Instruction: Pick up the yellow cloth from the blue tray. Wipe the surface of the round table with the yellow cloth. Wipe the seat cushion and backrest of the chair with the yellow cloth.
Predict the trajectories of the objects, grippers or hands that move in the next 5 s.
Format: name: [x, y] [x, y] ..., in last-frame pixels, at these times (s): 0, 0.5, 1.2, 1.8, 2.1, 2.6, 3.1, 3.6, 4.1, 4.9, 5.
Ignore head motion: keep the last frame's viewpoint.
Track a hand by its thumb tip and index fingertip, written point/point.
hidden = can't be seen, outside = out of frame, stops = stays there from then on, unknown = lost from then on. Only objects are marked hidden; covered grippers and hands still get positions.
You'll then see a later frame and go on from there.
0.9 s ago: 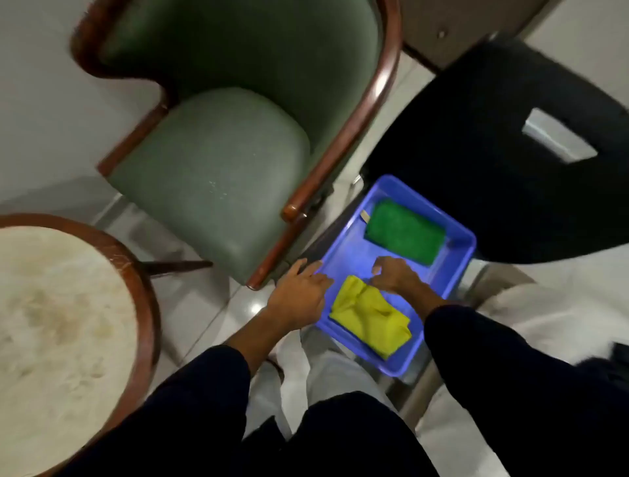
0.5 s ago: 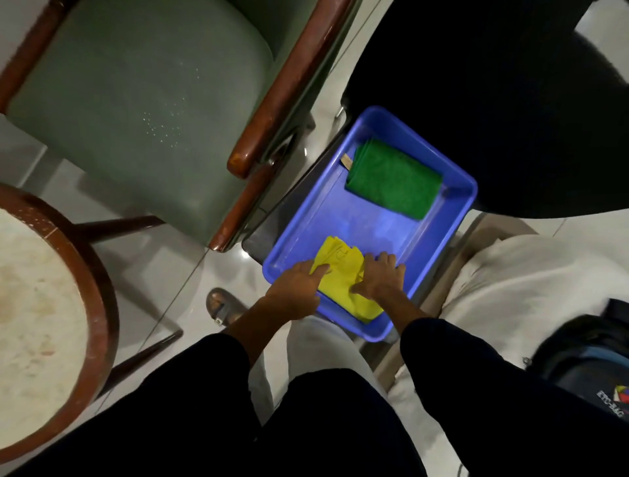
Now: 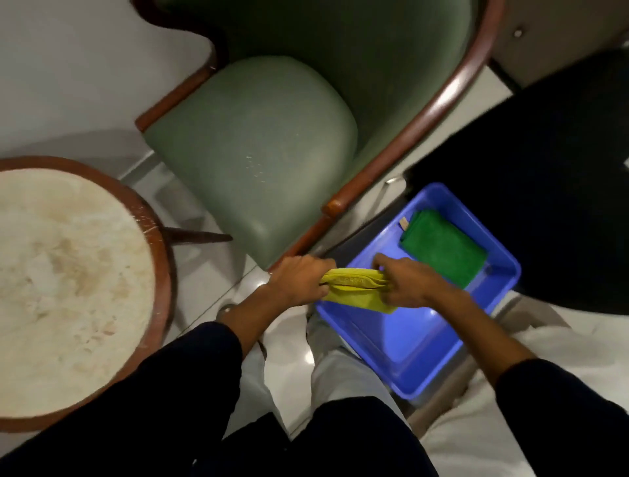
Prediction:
yellow cloth: [357, 288] [139, 277] [90, 197] [105, 199] [70, 241] [135, 281] [262, 174] [305, 144] [197, 165] [251, 109] [220, 123]
left hand: [321, 288]/[323, 274] [122, 300]/[122, 281] [67, 262]/[44, 251] [59, 272]/[34, 261] [33, 273]/[35, 260] [129, 271]/[125, 249] [254, 192]/[248, 181] [158, 180]/[153, 166] [148, 186]/[143, 175] stops
right hand: [380, 290]/[375, 274] [163, 241]/[169, 232] [88, 203]/[101, 174] [107, 208]/[107, 182] [76, 261]/[67, 236] [160, 275]/[180, 269] [269, 141]/[275, 116] [301, 131]/[326, 120] [192, 189]/[180, 164] [233, 107]/[247, 89] [202, 138]/[207, 116]

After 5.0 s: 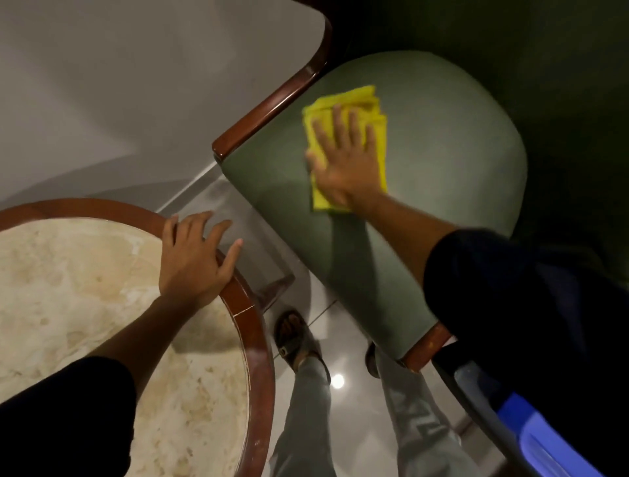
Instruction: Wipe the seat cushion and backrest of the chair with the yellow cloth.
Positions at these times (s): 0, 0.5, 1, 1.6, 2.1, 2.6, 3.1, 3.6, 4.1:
yellow cloth: [346, 148] [374, 270] [602, 208] outside outside outside outside outside hidden
left hand: [243, 241]/[225, 219] [349, 287]/[357, 211] [562, 229]/[569, 210] outside outside outside outside outside unknown
right hand: [311, 168]/[316, 135] [384, 297]/[418, 275] outside outside outside outside outside outside unknown

